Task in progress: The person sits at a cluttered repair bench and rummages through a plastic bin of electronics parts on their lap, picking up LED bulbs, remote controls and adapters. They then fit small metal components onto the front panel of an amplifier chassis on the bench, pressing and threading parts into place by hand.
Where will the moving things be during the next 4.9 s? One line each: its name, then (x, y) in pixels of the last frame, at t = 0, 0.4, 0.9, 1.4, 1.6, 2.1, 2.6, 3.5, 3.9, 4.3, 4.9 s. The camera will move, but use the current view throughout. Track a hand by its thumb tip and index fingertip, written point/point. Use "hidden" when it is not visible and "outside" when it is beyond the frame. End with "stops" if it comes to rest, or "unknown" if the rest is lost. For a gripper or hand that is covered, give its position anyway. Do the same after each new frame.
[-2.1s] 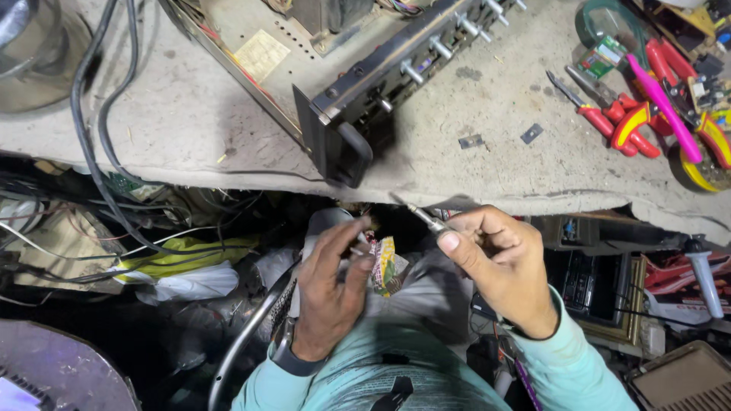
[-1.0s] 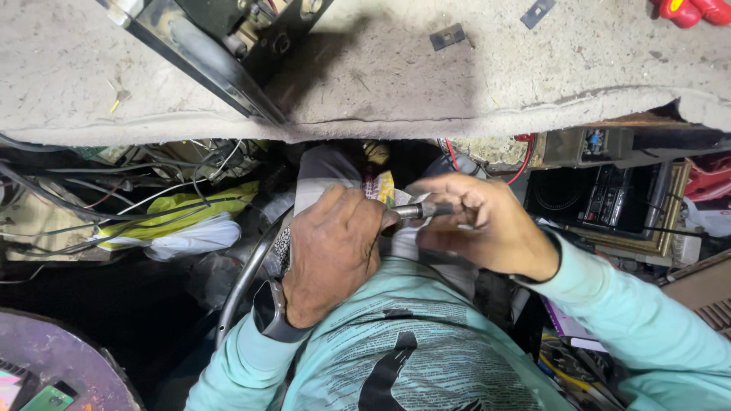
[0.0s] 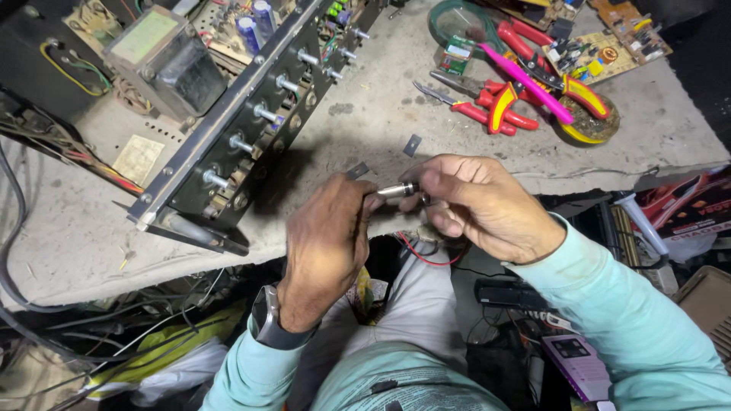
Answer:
silver metal plug sleeve: (396, 191) (389, 176) (389, 165) (385, 173) (377, 161) (356, 161) (368, 169) (351, 149) (350, 139) (349, 128) (349, 128)
thin metal jack pin: hidden hidden hidden hidden hidden hidden hidden (399, 133) (395, 75) (296, 191) (250, 205)
small black plug end piece: (426, 199) (431, 193) hidden hidden hidden hidden hidden hidden hidden (401, 86) (401, 86)
left hand: (376, 198)/(371, 193) (361, 196)/(372, 172) (368, 186)/(358, 173) (368, 197)/(365, 181) (374, 183)/(355, 150) (354, 177)/(349, 153) (355, 187)/(359, 156) (355, 161)/(347, 149) (381, 123)/(381, 119) (317, 295)/(300, 287) outside
right hand: (434, 176)/(416, 183) (410, 172)/(415, 200) (411, 167)/(405, 179) (403, 180)/(394, 183) (399, 168)/(389, 172) (403, 154)/(398, 164) (390, 155)/(384, 161) (410, 111)/(416, 126) (407, 77)/(413, 61) (319, 206)/(323, 202) (260, 219)/(257, 210)

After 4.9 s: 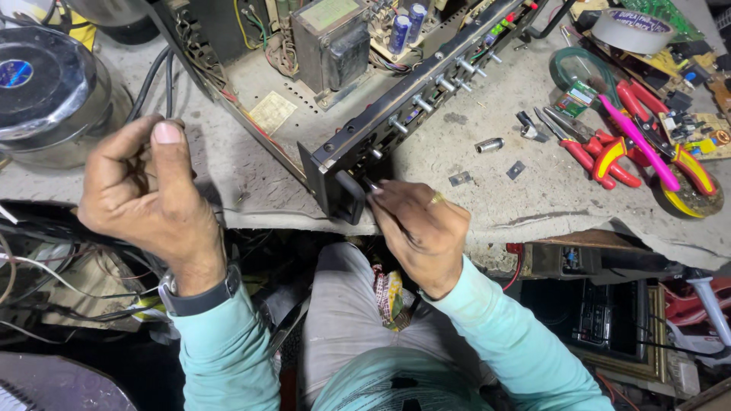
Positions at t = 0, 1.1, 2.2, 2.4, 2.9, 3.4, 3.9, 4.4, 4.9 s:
thin metal jack pin: (373, 187) hidden hidden hidden (470, 92) hidden hidden hidden hidden
left hand: (163, 130)/(154, 129) (382, 221)/(265, 238) (366, 197)/(253, 214) (371, 197)/(268, 225) (370, 197)/(270, 228) (370, 198)/(274, 219) (376, 197)/(284, 221) (375, 194)/(277, 212) (375, 193)/(280, 210)
right hand: (376, 202)/(380, 194) (414, 159)/(421, 156) (457, 115)/(462, 118) (468, 73)/(478, 75) (480, 93)/(495, 89) (470, 86)/(480, 101) (431, 105)/(451, 113) (459, 96)/(472, 106) (449, 94)/(450, 93)

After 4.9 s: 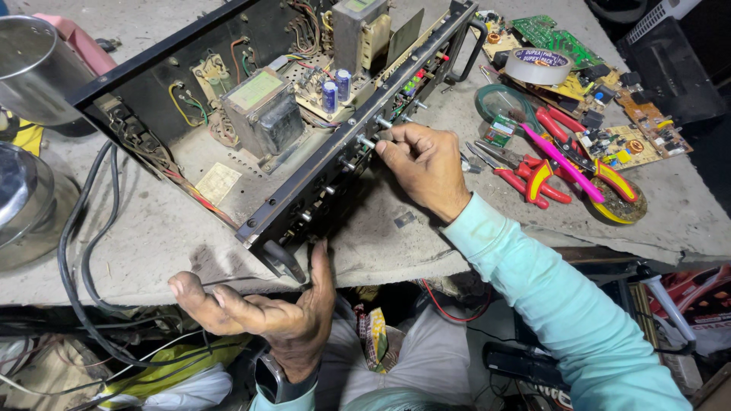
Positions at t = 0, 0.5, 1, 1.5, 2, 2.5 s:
left hand: (321, 247)/(213, 287) (318, 246)/(209, 280) (318, 249)/(203, 284) (319, 248)/(194, 279) (315, 248)/(197, 280) (320, 244)/(210, 275)
right hand: (381, 144)/(382, 143) (394, 147)/(399, 141) (435, 122)/(443, 115) (407, 117)/(420, 132) (424, 109)/(437, 113) (422, 102)/(433, 109)

